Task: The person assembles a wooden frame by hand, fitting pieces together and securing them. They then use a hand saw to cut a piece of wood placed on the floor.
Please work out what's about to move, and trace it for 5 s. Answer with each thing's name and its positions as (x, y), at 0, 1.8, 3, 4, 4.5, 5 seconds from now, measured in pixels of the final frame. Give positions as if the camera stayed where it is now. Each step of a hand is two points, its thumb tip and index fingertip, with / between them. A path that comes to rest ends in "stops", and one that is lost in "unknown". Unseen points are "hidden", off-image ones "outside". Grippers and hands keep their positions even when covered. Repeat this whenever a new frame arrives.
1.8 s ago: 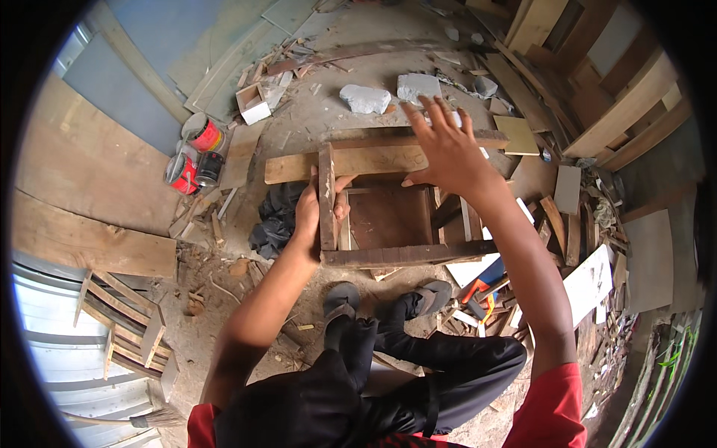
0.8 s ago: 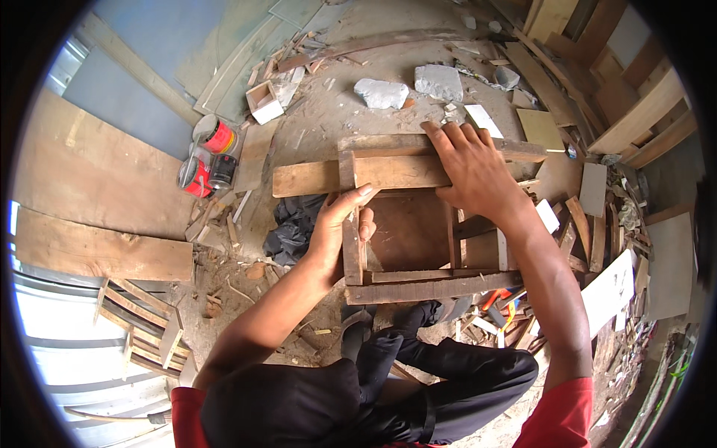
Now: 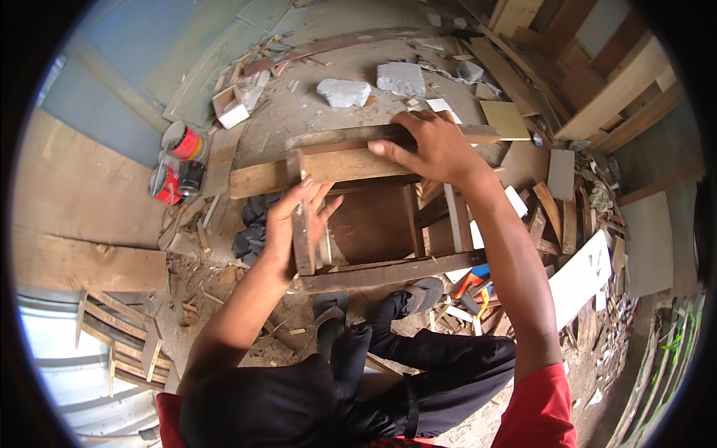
dark wooden stool frame: (379, 211) (368, 217) (364, 211) stops
light wooden plank: (327, 168) (313, 181) (312, 174) (320, 173) stops
left hand: (303, 181)/(314, 179) (293, 189)/(304, 196) (291, 183)/(309, 181) (290, 182)/(309, 177) (288, 183)/(307, 178) (282, 185)/(304, 177)
right hand: (381, 150)/(407, 134) (384, 192)/(384, 126) (376, 184)/(369, 116) (348, 212)/(341, 200) (435, 115)/(470, 141) (408, 142)/(446, 155)

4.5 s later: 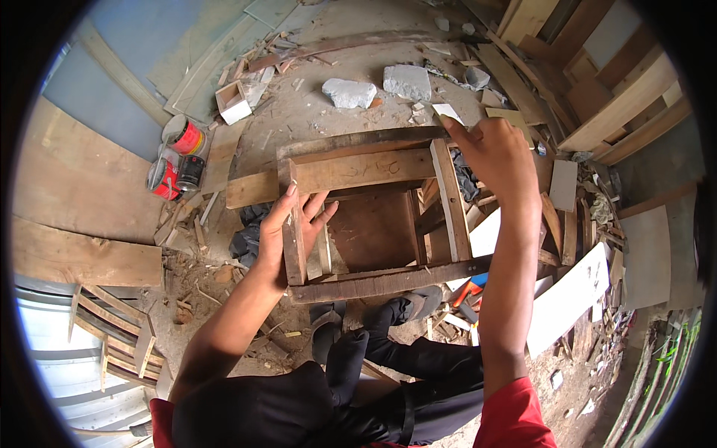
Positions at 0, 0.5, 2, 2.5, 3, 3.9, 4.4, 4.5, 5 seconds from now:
left hand: (291, 185)/(311, 181) (285, 188)/(308, 180) (265, 168)/(303, 159) (278, 173)/(305, 173) (265, 177)/(300, 175) (270, 179)/(312, 173) (268, 178)/(305, 173) (271, 172)/(303, 176) (264, 168)/(307, 173)
right hand: (446, 122)/(480, 150) (417, 148)/(454, 164) (448, 125)/(445, 156) (420, 155)/(432, 159) (416, 146)/(452, 172) (430, 129)/(450, 162) (437, 121)/(441, 144) (438, 120)/(439, 142) (422, 128)/(446, 163)

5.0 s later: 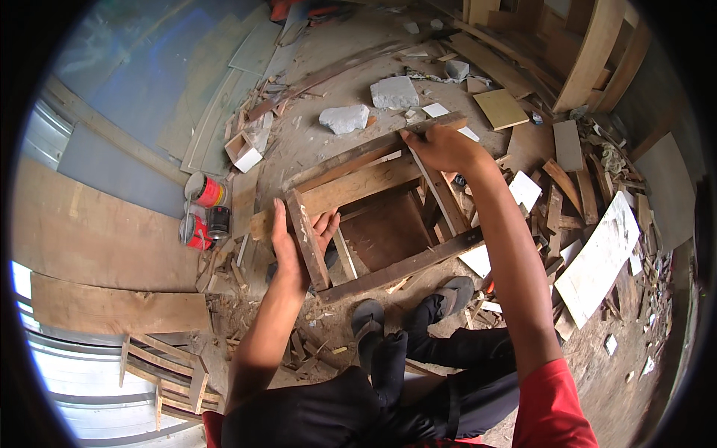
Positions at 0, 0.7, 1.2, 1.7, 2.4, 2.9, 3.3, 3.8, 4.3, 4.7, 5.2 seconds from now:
dark wooden stool frame: (374, 218) (376, 215) (373, 219) (371, 221) (373, 222) (372, 221) (373, 222) (374, 222) (375, 222) (372, 219) (389, 208)
light wooden plank: (334, 194) (332, 194) (331, 198) (330, 199) (327, 200) (326, 201) (326, 199) (326, 199) (324, 201) (321, 202) (342, 158)
left hand: (276, 200)/(315, 197) (293, 203)/(316, 193) (289, 208)/(312, 196) (286, 211)/(309, 197) (286, 215)/(328, 182) (287, 215)/(326, 184) (286, 212)/(327, 184) (295, 205)/(313, 208) (296, 206)/(312, 210) (299, 205)/(311, 215) (318, 150)/(326, 161)
right hand: (399, 133)/(433, 157) (404, 123)/(426, 140) (401, 125)/(417, 138) (403, 129)/(414, 140) (393, 130)/(422, 148) (391, 182)/(427, 153) (394, 188)/(414, 150) (395, 188)/(420, 150) (385, 127)/(428, 140) (394, 117)/(428, 138) (491, 119)/(477, 172)

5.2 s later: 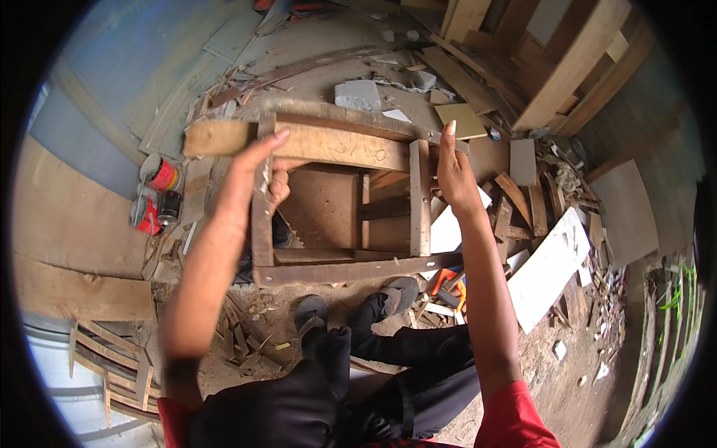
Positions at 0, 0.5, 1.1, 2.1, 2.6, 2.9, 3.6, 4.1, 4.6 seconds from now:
dark wooden stool frame: (342, 196) (334, 181) (317, 195) (307, 194) (307, 194) (301, 195) (325, 188) (322, 178) (319, 177)
light wooden plank: (303, 142) (381, 102) (373, 135) (359, 162) (360, 157) (371, 138) stops
left hand: (282, 129)/(286, 145) (409, 147)/(374, 139) (379, 199)/(351, 183) (383, 216)/(338, 190) (373, 211)/(342, 187) (369, 200)/(346, 180) (337, 185)/(318, 158) (366, 233)/(352, 217) (369, 230)/(355, 216)
right hand: (452, 123)/(431, 172) (432, 198)/(401, 210) (372, 88)/(374, 77) (317, 114)/(347, 113) (332, 112)/(354, 117) (326, 133)/(383, 66) (351, 117)/(394, 69) (347, 117)/(392, 70) (353, 110)/(397, 65)

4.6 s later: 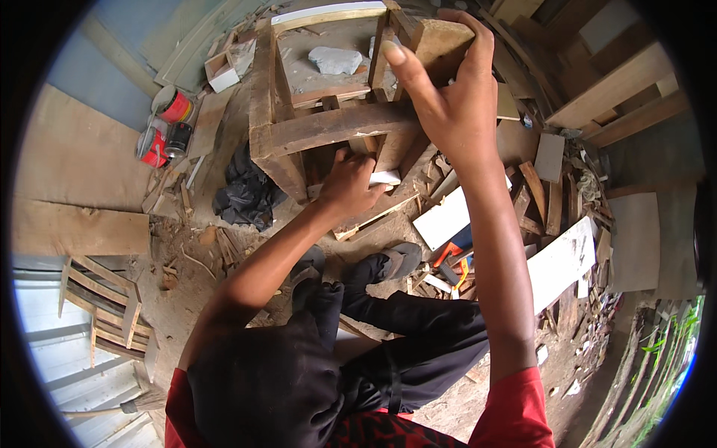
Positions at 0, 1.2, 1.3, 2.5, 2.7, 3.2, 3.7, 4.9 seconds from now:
dark wooden stool frame: (342, 121) (326, 126) (326, 129) (342, 112) (344, 112) (346, 110) (354, 107) (344, 111)
light wooden plank: (417, 90) (357, 69) (360, 73) (412, 78) (411, 77) (415, 76) (431, 59) (413, 76)
left hand: (383, 187)/(371, 169) (383, 165)/(365, 150) (381, 166)/(364, 151) (392, 172)/(380, 154) (396, 172)/(383, 155) (394, 171)/(380, 158) (401, 173)/(385, 158) (407, 134)/(409, 131)
right hand: (397, 51)/(456, 16) (398, 262)/(409, 257) (396, 263)/(408, 257) (433, 143)/(467, 130) (438, 105)/(471, 85) (399, 46)/(465, 0) (412, 45)/outside (461, 147)/(442, 107)

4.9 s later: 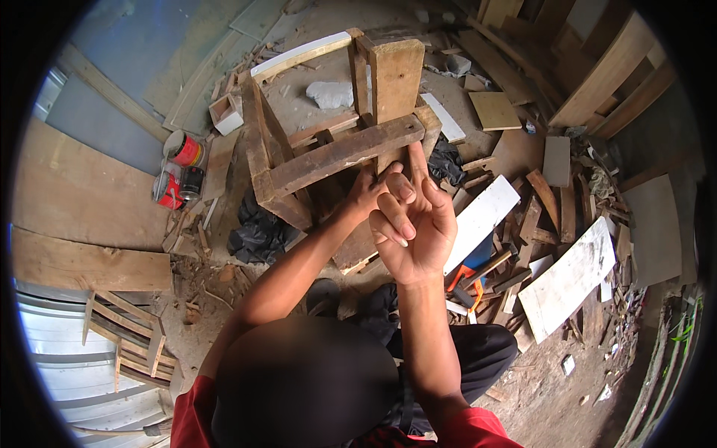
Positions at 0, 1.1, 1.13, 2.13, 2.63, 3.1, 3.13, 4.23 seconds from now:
dark wooden stool frame: (334, 151) (360, 156) (364, 154) (340, 153) (339, 148) (340, 155) stops
light wooden plank: (395, 106) (424, 108) (425, 106) (403, 96) (403, 88) (413, 98) (413, 100) (403, 101)
left hand: (395, 167)/(401, 161) (408, 170)/(409, 162) (410, 169)/(411, 161) (424, 141)/(414, 130) (425, 138)/(419, 128) (417, 147)/(409, 133) stops
right hand: (436, 180)/(416, 139) (427, 114)/(406, 86) (421, 113)/(394, 88) (416, 121)/(398, 104) (416, 122)/(405, 107) (440, 123)/(428, 110) (434, 125)/(421, 112) (432, 124)/(429, 121)

